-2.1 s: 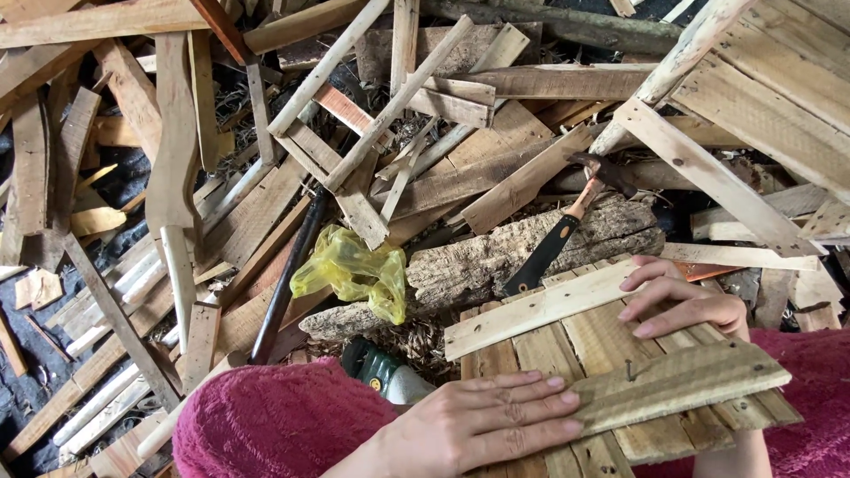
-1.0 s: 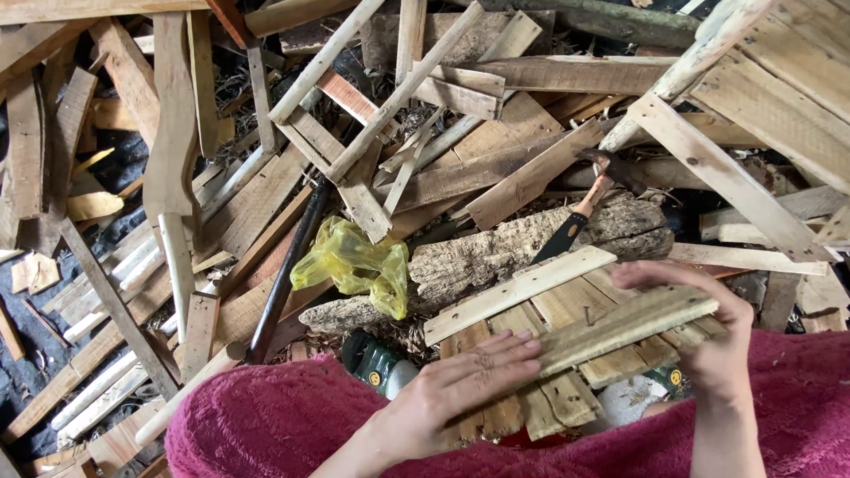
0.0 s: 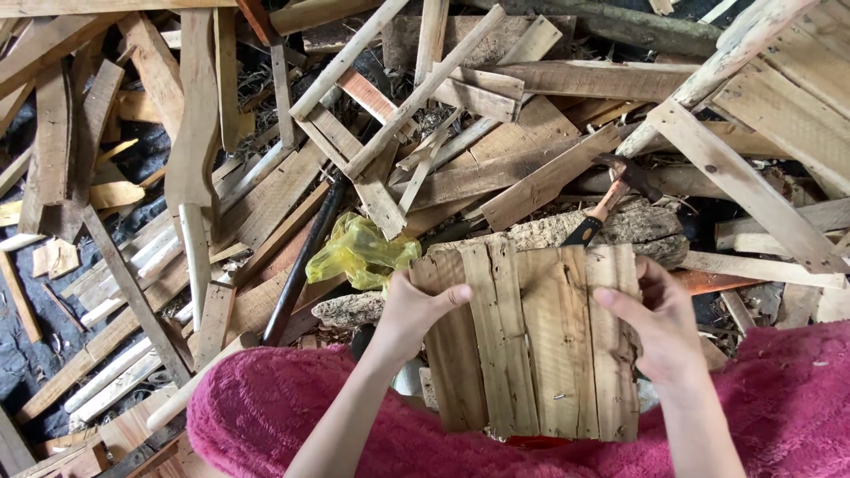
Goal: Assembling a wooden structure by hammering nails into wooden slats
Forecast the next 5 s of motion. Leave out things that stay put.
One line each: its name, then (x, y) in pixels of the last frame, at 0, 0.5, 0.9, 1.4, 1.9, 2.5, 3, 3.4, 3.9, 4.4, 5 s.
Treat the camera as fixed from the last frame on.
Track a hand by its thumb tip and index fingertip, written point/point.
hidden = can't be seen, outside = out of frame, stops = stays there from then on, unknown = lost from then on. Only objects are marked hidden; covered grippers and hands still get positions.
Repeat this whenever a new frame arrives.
slatted wooden panel: (531, 340) (552, 365) (494, 362) (496, 362) (491, 363) (505, 407) (514, 407) (534, 418) (511, 360) (461, 258) (470, 264)
short wooden slat with nail holes: (560, 362) (557, 378) (555, 391) (554, 383) (549, 384) (584, 466) outside (588, 459) (549, 346) (518, 253) (522, 248)
left hand: (467, 290)/(444, 274) (489, 369)/(486, 330) (530, 419)/(547, 413) (534, 414)/(549, 393) (527, 409)/(543, 403) (541, 467)/(577, 469) outside outside/(569, 471) (466, 377)/(451, 346) (511, 290)/(511, 296) (504, 313)/(520, 275)
right hand: (607, 299)/(621, 285) (751, 340)/(605, 334) (605, 381)/(570, 351) (562, 351)/(585, 356) (554, 353)/(578, 354) (565, 443)/(618, 441) (572, 457)/(618, 464) (587, 425)/(602, 462) (647, 301)/(564, 325) (557, 247)/(536, 249) (564, 235)/(585, 225)

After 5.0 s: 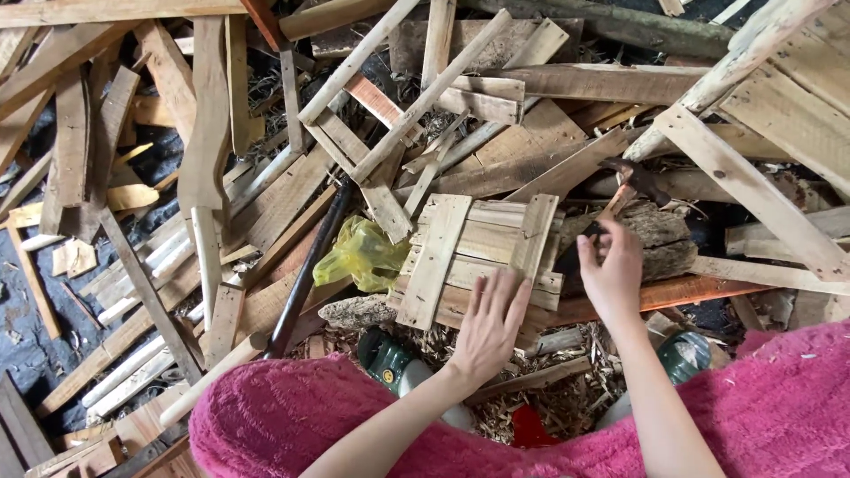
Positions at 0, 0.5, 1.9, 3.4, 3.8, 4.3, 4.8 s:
slatted wooden panel: (478, 263) (440, 239) (437, 245) stops
short wooden slat with nail holes: (530, 248) (471, 223) (587, 264) (576, 253) (579, 249) (584, 242) (582, 239)
claw hammer with black grip: (598, 228) (620, 241) (660, 306) (659, 330) (697, 308) (692, 308) (686, 296)
left hand: (510, 313)/(527, 276) (461, 290)/(465, 249) (527, 281)/(533, 281) (545, 274)/(546, 293) (546, 274)/(548, 290) (547, 273)/(548, 278) (548, 268)/(547, 280)
right hand: (574, 236)/(597, 226) (597, 242)/(625, 242) (635, 311)/(624, 291) (641, 319)/(668, 260) (664, 306)/(695, 241) (663, 309)/(674, 269) (671, 308)/(690, 246)

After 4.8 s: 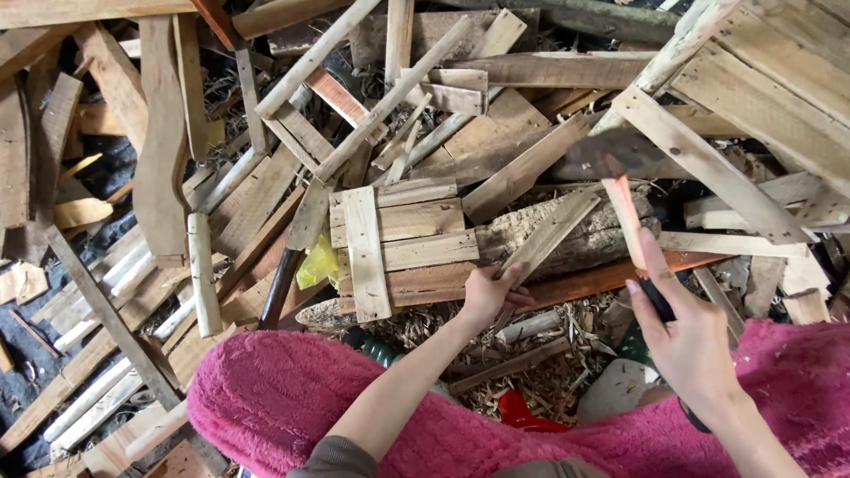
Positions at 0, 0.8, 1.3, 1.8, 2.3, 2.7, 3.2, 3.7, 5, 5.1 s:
short wooden slat with nail holes: (547, 236) (497, 231) (495, 225) (504, 226) (501, 210) (491, 211) (497, 207) (488, 202) (478, 216) (481, 219)
claw hammer with black grip: (647, 281) (607, 318) (617, 317) (603, 306) (583, 319) (573, 318) (581, 309) (569, 306) (565, 307) (558, 308)
left hand: (518, 267)/(517, 278) (482, 229)/(474, 227) (493, 209)/(487, 208) (517, 228)/(508, 217) (512, 197)/(509, 191) (496, 172)/(489, 172) (485, 148)/(479, 185) (474, 142)/(474, 182) (449, 148)/(451, 174) (452, 150)/(454, 174)
right hand: (634, 294)/(645, 235) (595, 330)/(607, 276) (628, 323)/(629, 338) (589, 324)/(600, 331) (559, 330)/(567, 336) (553, 326)/(562, 337) (571, 318)/(574, 309) (558, 314)/(563, 320) (554, 307)/(559, 323) (551, 308)/(549, 324)

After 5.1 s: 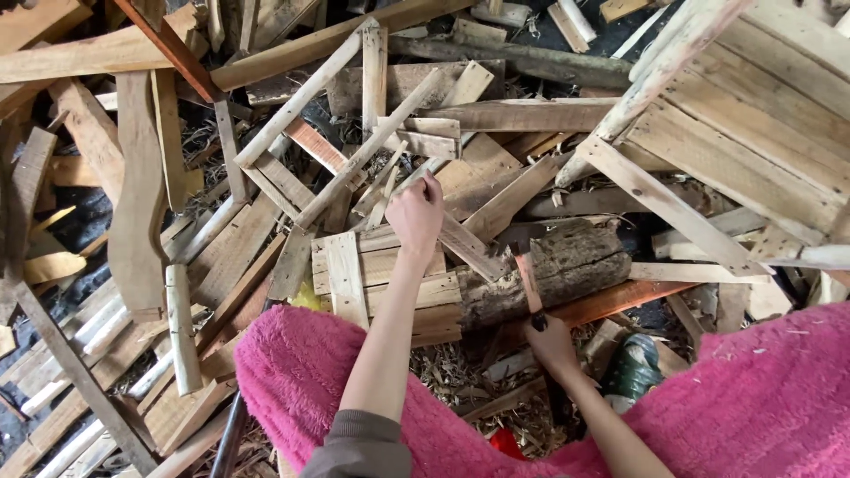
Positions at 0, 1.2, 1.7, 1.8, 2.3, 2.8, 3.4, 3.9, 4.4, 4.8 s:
short wooden slat with nail holes: (461, 242) (511, 382) (512, 378) (509, 382) (496, 423) (490, 418) (503, 325) (537, 263) (520, 261) (516, 261)
claw hammer with black grip: (539, 325) (589, 370) (581, 368) (581, 368) (592, 360) (557, 392) (536, 398) stops
small metal nail: hidden (543, 269) (537, 282) (537, 282) hidden hidden (482, 223) (434, 210) hidden hidden
left hand: (430, 176)/(432, 199) (542, 297)/(542, 274) (531, 289)/(529, 279) (531, 288)/(526, 278) (539, 308)/(538, 301) (525, 293)/(530, 284) (483, 227)/(483, 223) (428, 206)/(431, 203) (501, 235)/(497, 230) (509, 229)/(514, 225)
right hand: (533, 326)/(532, 341) (565, 388)/(563, 391) (557, 386)/(558, 393) (554, 384)/(555, 387) (569, 360)/(577, 365) (540, 394)/(543, 405) (505, 338)/(497, 312) (534, 267)/(541, 253) (519, 271)/(526, 267) (519, 269)/(531, 276)

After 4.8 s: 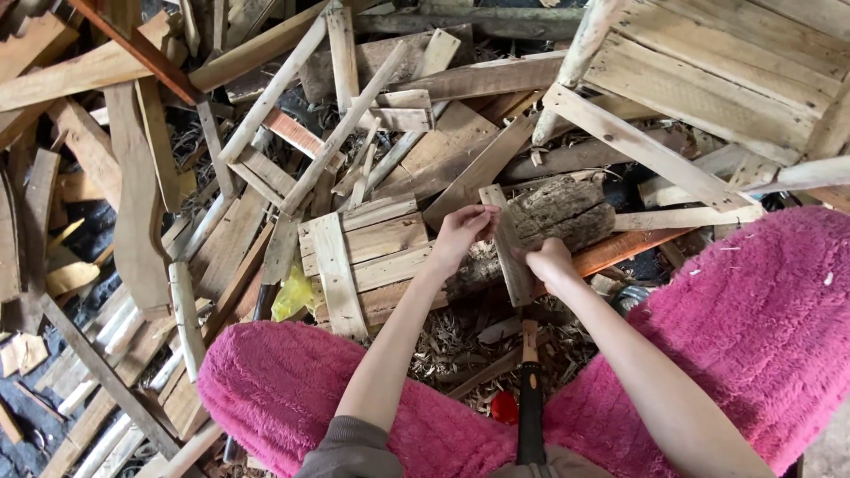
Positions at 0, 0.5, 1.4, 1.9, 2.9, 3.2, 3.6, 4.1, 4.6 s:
claw hammer with black grip: (530, 380) (530, 380) (530, 380) (530, 380) (539, 369) (557, 346) (601, 334) (561, 327) (549, 320)
left hand: (492, 215)/(497, 210) (502, 208)/(504, 208) (513, 216)/(507, 212) (514, 220)/(510, 216) (516, 219)/(513, 216) (515, 223)/(512, 219) stops
right hand: (512, 253)/(525, 260) (518, 245)/(524, 255) (522, 244)/(525, 251) (523, 245)/(525, 254) (524, 338)/(556, 320) (580, 284)/(583, 287) (559, 234)/(561, 241) (524, 231)/(540, 232) (520, 233)/(531, 240)

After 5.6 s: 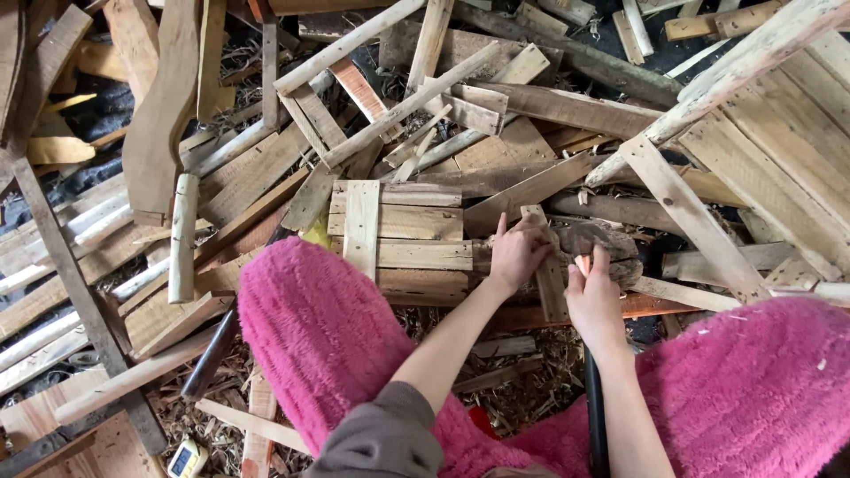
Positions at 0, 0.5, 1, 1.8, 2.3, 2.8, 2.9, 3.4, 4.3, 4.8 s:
left hand: (552, 248)/(545, 247) (550, 251)/(546, 244) (546, 248)/(544, 241) (547, 252)/(544, 244) (540, 251)/(541, 244) (539, 263)/(536, 244) (541, 278)/(540, 230) (560, 282)/(545, 217) (564, 287)/(556, 216) (561, 285)/(560, 218)
right hand: (572, 269)/(593, 249) (596, 265)/(619, 244) (570, 266)/(582, 241) (567, 268)/(578, 247) (558, 269)/(569, 245) (572, 264)/(580, 238) (573, 267)/(586, 240) (584, 270)/(594, 243) (567, 272)/(577, 245) (573, 268)/(579, 246)

